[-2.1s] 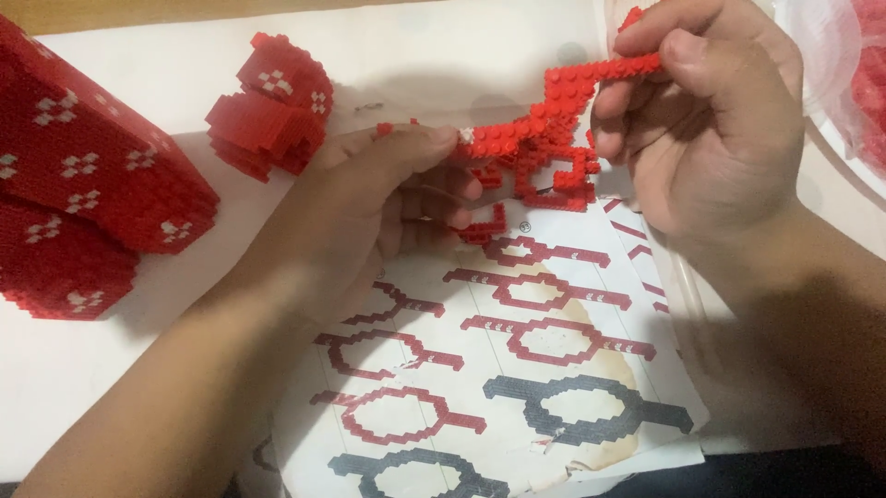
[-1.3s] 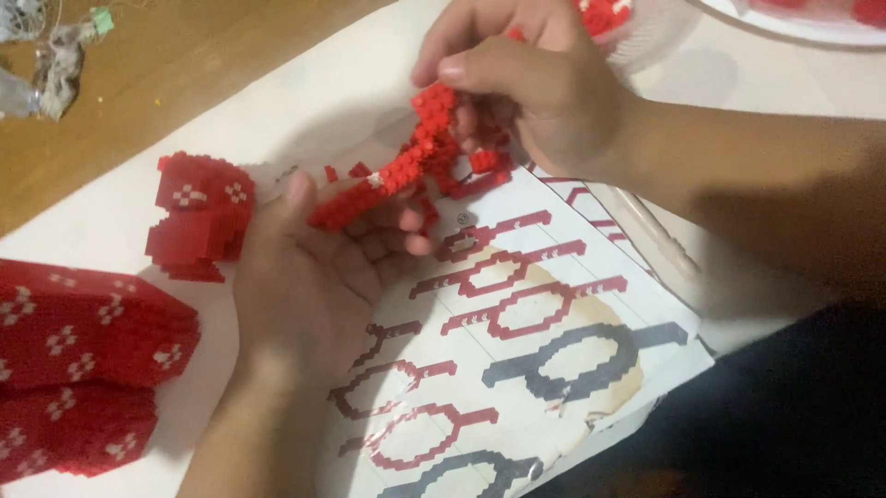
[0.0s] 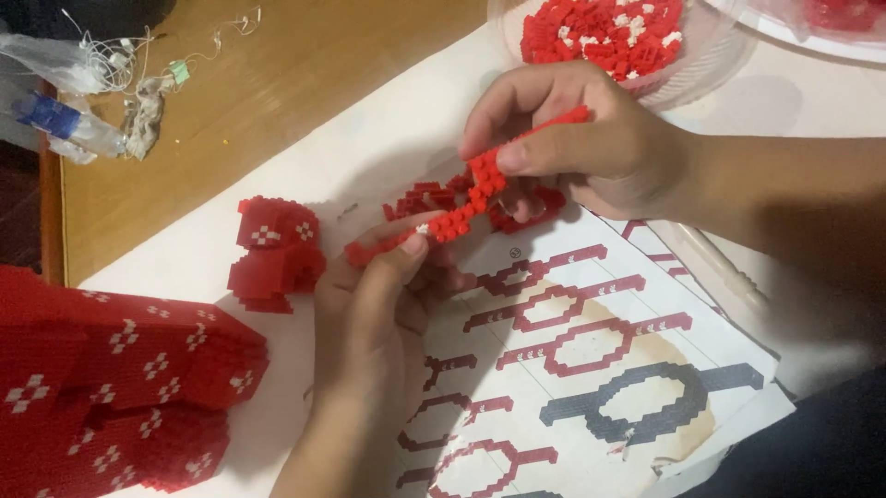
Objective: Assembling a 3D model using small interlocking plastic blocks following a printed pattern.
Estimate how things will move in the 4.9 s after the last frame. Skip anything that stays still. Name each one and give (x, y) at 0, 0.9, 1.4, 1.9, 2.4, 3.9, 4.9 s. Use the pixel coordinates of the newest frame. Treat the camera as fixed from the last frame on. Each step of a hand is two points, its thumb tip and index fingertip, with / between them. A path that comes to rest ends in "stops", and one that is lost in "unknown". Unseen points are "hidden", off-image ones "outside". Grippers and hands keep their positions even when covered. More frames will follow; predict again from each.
long stepped red block strip with a white brick: (473, 205) (466, 207) (467, 210) (467, 213) (464, 213) (462, 210) (453, 218)
left hand: (417, 237)/(435, 222) (408, 231)/(432, 214) (412, 238)/(429, 227) (444, 248)/(458, 239) (431, 240)/(450, 246) (396, 245)/(446, 243) (386, 238)/(432, 239)
right hand: (498, 161)/(474, 152) (485, 186)/(460, 167) (487, 197)/(458, 172) (487, 206)/(458, 177) (499, 210)/(454, 178) (495, 196)/(455, 172) (487, 211)/(445, 183)

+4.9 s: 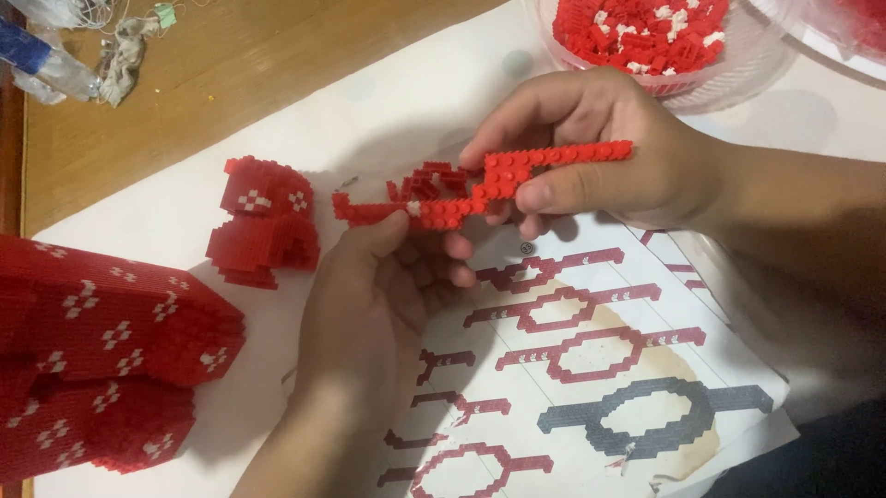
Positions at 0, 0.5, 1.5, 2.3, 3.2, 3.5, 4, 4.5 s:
left hand: (397, 217)/(447, 224) (411, 214)/(459, 224) (412, 211)/(455, 219) (421, 216)/(453, 225) (434, 218)/(459, 221) (442, 222)/(463, 222) (451, 224)/(468, 228) (449, 224)/(480, 239)
right hand: (517, 199)/(471, 163) (517, 201)/(473, 162) (523, 187)/(478, 143) (505, 194)/(472, 154) (504, 201)/(469, 161) stops

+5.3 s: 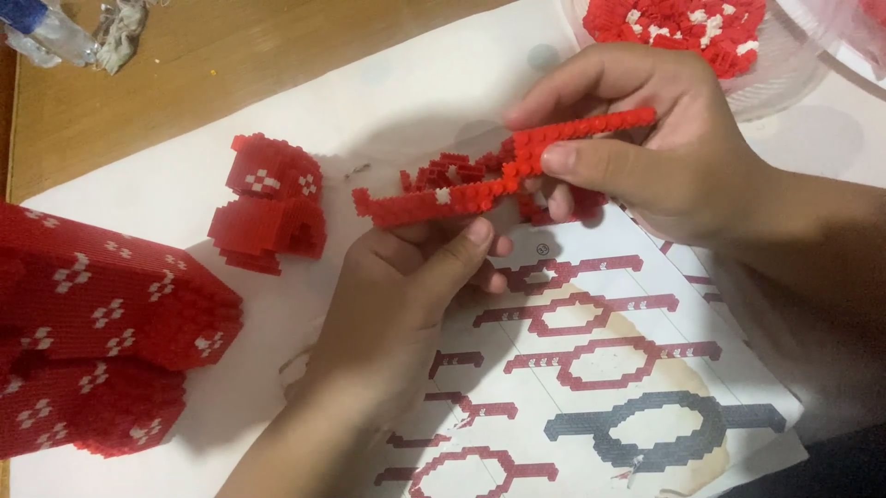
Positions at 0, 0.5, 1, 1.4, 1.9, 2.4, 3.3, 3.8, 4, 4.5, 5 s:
long stepped red block strip with a white brick: (505, 183) (509, 180) (483, 162) (472, 159) (476, 176) (478, 194) (484, 237) (482, 217) (483, 205) (489, 208) (489, 210)
left hand: (488, 223)/(506, 213) (482, 218)/(496, 224) (417, 185)/(450, 199) (409, 182)/(442, 201) (406, 181)/(449, 194) (409, 182)/(452, 199) (436, 186)/(472, 199) (434, 192)/(446, 216) (432, 192)/(448, 210) (438, 197)/(456, 208) (440, 193)/(453, 213)
right hand: (538, 153)/(519, 122) (554, 152)/(525, 122) (610, 151)/(525, 99) (646, 126)/(518, 83) (621, 113)/(530, 135) (614, 126)/(541, 150) (571, 224)/(548, 237) (545, 191)/(540, 188) (553, 173)/(539, 170) (579, 162)/(546, 165) (574, 166)/(545, 168)

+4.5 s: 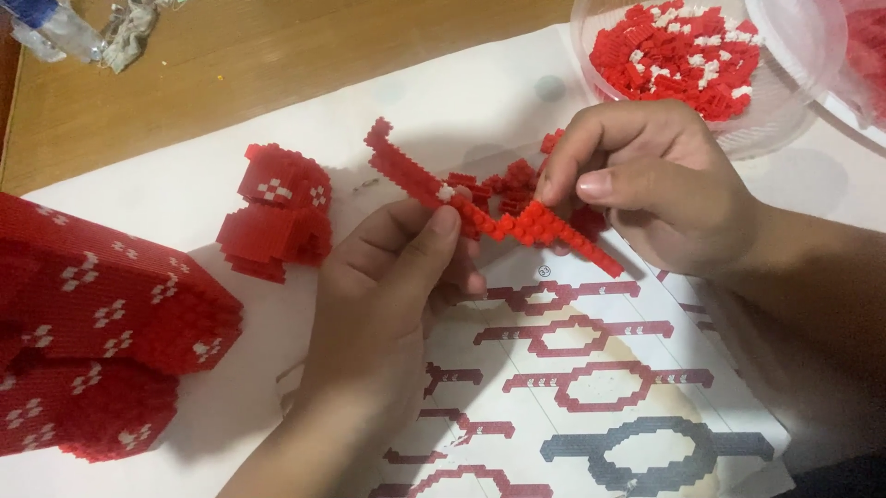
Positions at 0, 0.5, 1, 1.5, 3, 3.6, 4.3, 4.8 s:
long stepped red block strip with a white brick: (496, 228) (496, 230) (501, 242) (511, 292) (507, 282) (497, 224) (554, 252) (484, 224)
left hand: (447, 215)/(464, 226) (450, 212)/(461, 231) (460, 219)/(468, 230) (497, 248)/(500, 276) (501, 252)/(524, 265) (487, 257)/(507, 237) (500, 252)/(527, 238) (439, 211)/(448, 213)
right hand: (584, 190)/(552, 191) (579, 194)/(552, 194) (577, 199)/(555, 209) (569, 190)/(531, 165) (542, 194)/(524, 181) (581, 115)/(574, 100) (576, 110)/(540, 75) (569, 185)/(503, 153)

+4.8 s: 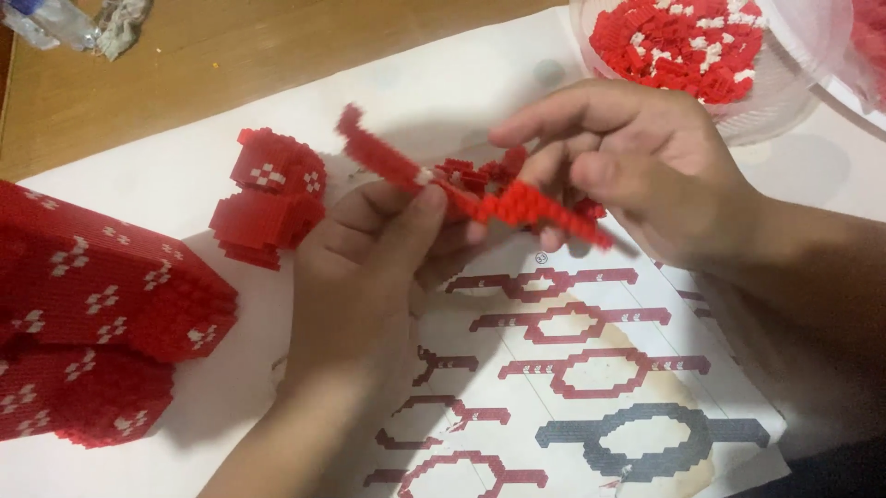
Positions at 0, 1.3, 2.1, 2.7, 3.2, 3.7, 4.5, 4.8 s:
long stepped red block strip with a white brick: (479, 209) (484, 233) (488, 199) (501, 208) (498, 211) (498, 209) (465, 179) (483, 185)
tiny red brick: hidden hidden (515, 218) (530, 228) (524, 233) (522, 234) (539, 211) hidden
left hand: (434, 196)/(442, 198) (454, 199)/(461, 207) (505, 241)/(503, 205) (515, 247)/(501, 228) (508, 248)/(505, 234) (505, 245)/(509, 235) (468, 217)/(473, 208) (469, 221)/(476, 198)
right hand: (566, 167)/(499, 136) (525, 224)/(524, 226) (523, 225)/(519, 216) (536, 228)/(533, 221) (530, 235)/(532, 237) (527, 238)/(530, 236) (548, 214)/(546, 232) (558, 277)/(592, 268)

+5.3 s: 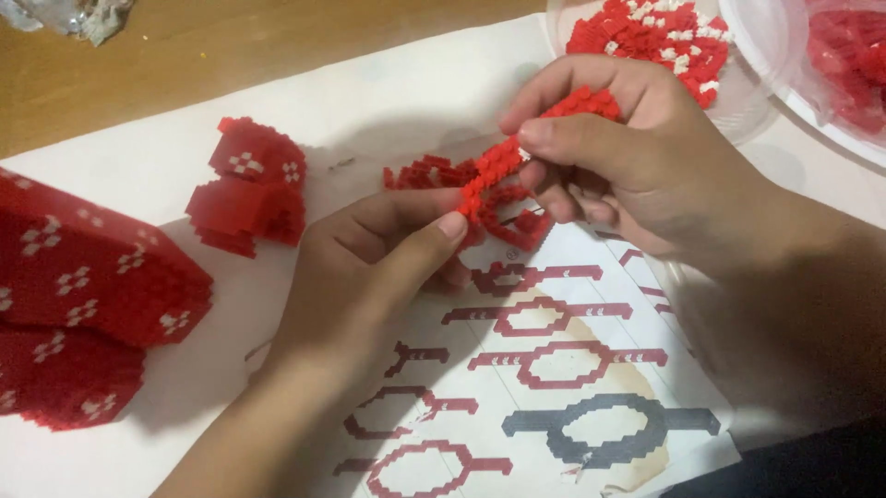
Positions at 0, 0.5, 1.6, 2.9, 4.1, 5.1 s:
long stepped red block strip with a white brick: (482, 183) (482, 140) (475, 144) (387, 142) (389, 140) (406, 153)
left hand: (459, 224)/(473, 203) (324, 161)/(415, 171) (418, 195)/(425, 172) (288, 151)/(342, 153) (284, 154)/(326, 147) (310, 155)/(345, 147)
right hand: (525, 129)/(515, 131) (557, 84)/(550, 79) (587, 105)/(541, 98) (496, 273)/(511, 268) (537, 249)/(514, 245) (499, 194)/(490, 171)

